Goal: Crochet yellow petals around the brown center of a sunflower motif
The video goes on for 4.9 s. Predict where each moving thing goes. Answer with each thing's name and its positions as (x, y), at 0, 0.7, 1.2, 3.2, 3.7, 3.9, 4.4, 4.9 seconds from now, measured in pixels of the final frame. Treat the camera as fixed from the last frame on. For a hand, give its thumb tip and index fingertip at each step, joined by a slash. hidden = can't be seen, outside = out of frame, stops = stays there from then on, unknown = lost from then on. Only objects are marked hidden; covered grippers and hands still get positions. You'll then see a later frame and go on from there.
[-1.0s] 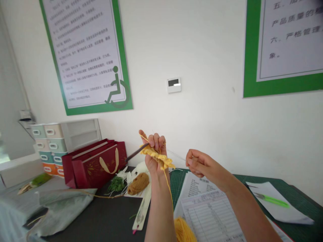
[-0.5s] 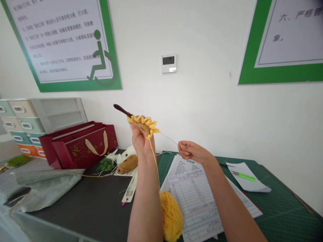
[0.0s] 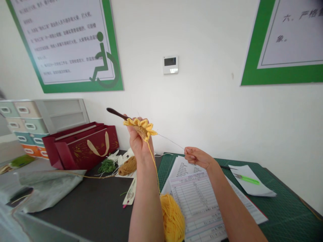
crocheted sunflower motif: (141, 128) (136, 148) (133, 145) (145, 128) (151, 129) (174, 131) (201, 145) (207, 152)
dark-handled crochet hook: (119, 114) (111, 148) (101, 149) (139, 109) (153, 108) (186, 117) (221, 126) (226, 128)
left hand: (125, 123)/(126, 115) (118, 131)/(119, 118) (114, 129)/(115, 117) (129, 121)/(115, 117) (144, 119)/(125, 113) (168, 120)/(153, 110) (197, 127)/(183, 109) (206, 133)/(189, 114)
right hand: (185, 151)/(179, 151) (193, 149)/(196, 156) (192, 150)/(196, 157) (201, 159)/(198, 157) (205, 147)/(205, 144) (202, 135)/(198, 129) (203, 129)/(202, 127) (209, 133)/(208, 131)

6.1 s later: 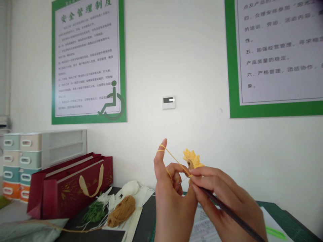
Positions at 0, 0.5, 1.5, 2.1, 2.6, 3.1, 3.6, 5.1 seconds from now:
crocheted sunflower motif: (193, 165) (204, 190) (212, 206) (208, 197) (214, 210) (214, 211) (206, 201) (207, 214)
dark-handled crochet hook: (226, 209) (241, 175) (245, 176) (244, 173) (235, 169) (235, 169) (241, 172) (236, 166)
left hand: (197, 178)/(162, 143) (206, 181)/(169, 144) (205, 188)/(181, 149) (207, 181)/(177, 146) (209, 186)/(176, 144) (209, 187)/(173, 144) (202, 178)/(180, 147) (205, 185)/(176, 148)
right hand: (198, 184)/(194, 184) (217, 175)/(212, 176) (218, 178)/(217, 178) (209, 173)/(209, 174) (211, 173)/(211, 175) (213, 174)/(212, 176) (208, 175)/(207, 176) (214, 173)/(213, 177)

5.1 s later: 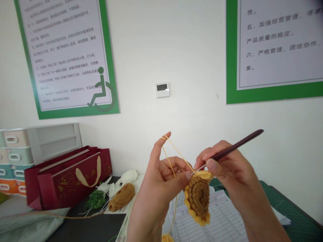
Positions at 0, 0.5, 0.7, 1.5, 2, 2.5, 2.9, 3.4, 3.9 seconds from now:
crocheted sunflower motif: (198, 197) (199, 202) (199, 202) (196, 197) (196, 199) (195, 197) (198, 195) (197, 185) (196, 182)
dark-handled crochet hook: (230, 149) (223, 154) (214, 155) (228, 155) (225, 150) (258, 170) (258, 186) (234, 165) (250, 163)
left hand: (197, 170)/(169, 136) (201, 174)/(172, 136) (202, 175)/(171, 135) (197, 171)/(163, 131) (198, 172)/(168, 136) (202, 172)/(174, 138) (203, 176)/(172, 136) (195, 168)/(171, 137) (198, 165)/(171, 137)
right hand: (207, 158)/(206, 161) (209, 155)/(208, 170) (207, 153)/(209, 172) (209, 159)/(205, 161) (217, 157)/(209, 161) (221, 178)/(212, 176) (216, 186)/(208, 179) (196, 166)/(194, 169) (201, 159)/(203, 162)

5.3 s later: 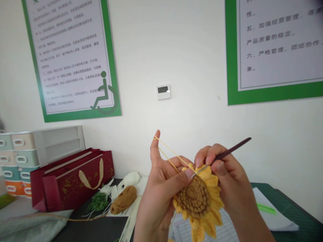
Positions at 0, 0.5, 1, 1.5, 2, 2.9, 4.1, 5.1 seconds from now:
crocheted sunflower motif: (198, 199) (196, 195) (196, 191) (198, 191) (199, 189) (197, 175) (203, 169) (194, 188)
dark-handled crochet hook: (224, 154) (236, 153) (241, 152) (257, 176) (234, 203) (207, 181) hidden (224, 152)
left hand: (194, 170)/(158, 133) (195, 163)/(161, 134) (194, 159)/(156, 133) (196, 161)/(154, 134) (197, 161)/(151, 131) (199, 165)/(162, 137) (204, 168)/(154, 135) (194, 167)/(164, 134)
right hand: (214, 159)/(208, 166) (220, 162)/(213, 162) (221, 161)/(214, 161) (215, 173)/(212, 175) (205, 174)/(201, 177) (206, 175)/(204, 188) unknown

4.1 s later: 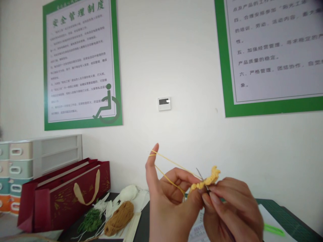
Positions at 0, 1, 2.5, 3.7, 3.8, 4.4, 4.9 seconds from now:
crocheted sunflower motif: (205, 184) (197, 204) (188, 206) (192, 200) (196, 200) (220, 231) (222, 225)
dark-handled crochet hook: hidden (225, 168) (218, 173) (220, 172) (233, 182) (211, 176) (216, 173)
left hand: (206, 183)/(157, 148) (196, 182)/(167, 147) (207, 193)/(163, 144) (203, 177)/(158, 145) (203, 176)/(158, 145) (215, 208)/(193, 157) (213, 203)/(188, 154)

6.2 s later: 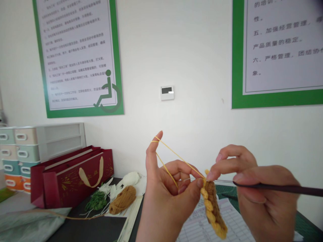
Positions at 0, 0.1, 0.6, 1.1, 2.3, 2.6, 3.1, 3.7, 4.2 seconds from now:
crocheted sunflower motif: (213, 204) (213, 203) (212, 196) (211, 188) (206, 172) (204, 170) (206, 184) (216, 194) (212, 205)
dark-handled crochet hook: (267, 188) (268, 190) (262, 211) (248, 207) (252, 196) (235, 197) (232, 159) (263, 196) (264, 173)
left hand: (208, 175)/(158, 135) (210, 176)/(158, 135) (204, 171)/(158, 137) (204, 171)/(160, 136) (203, 166)/(161, 137) (198, 161)/(146, 136) (199, 163)/(157, 132) (210, 181)/(188, 143) (208, 194)/(191, 141)
right hand: (243, 184)/(239, 183) (242, 186)/(238, 183) (229, 188)/(229, 202) (217, 180)/(217, 188) (213, 180)/(221, 186) (212, 178)/(213, 179) (224, 157)/(220, 170) (231, 188)/(233, 190) (255, 178)/(248, 181)

